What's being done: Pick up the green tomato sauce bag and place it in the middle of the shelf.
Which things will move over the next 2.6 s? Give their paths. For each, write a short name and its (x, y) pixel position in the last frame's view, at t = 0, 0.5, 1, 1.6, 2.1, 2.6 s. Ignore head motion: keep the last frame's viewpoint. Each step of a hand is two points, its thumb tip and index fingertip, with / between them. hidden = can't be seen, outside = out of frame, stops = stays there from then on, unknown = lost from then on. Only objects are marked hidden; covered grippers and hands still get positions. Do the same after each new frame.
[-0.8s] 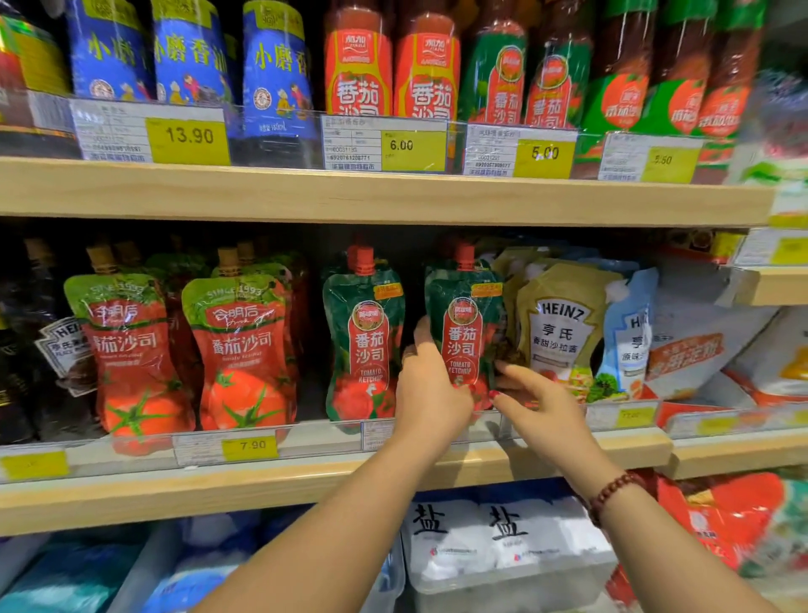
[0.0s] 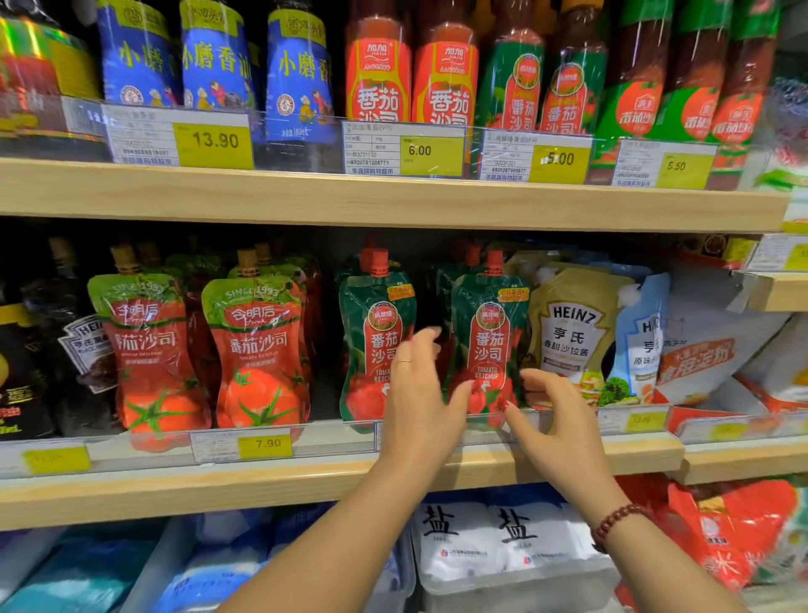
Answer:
left hand: (475, 376)/(442, 323) (382, 371)/(359, 348) (377, 368)/(348, 345) (279, 376)/(238, 356) (265, 390)/(252, 351) (141, 421)/(118, 409)
right hand: (501, 405)/(513, 376) (481, 423)/(496, 420) (482, 427)/(497, 423) (392, 423)/(410, 403) (266, 447)/(291, 443) (176, 427)/(193, 390)

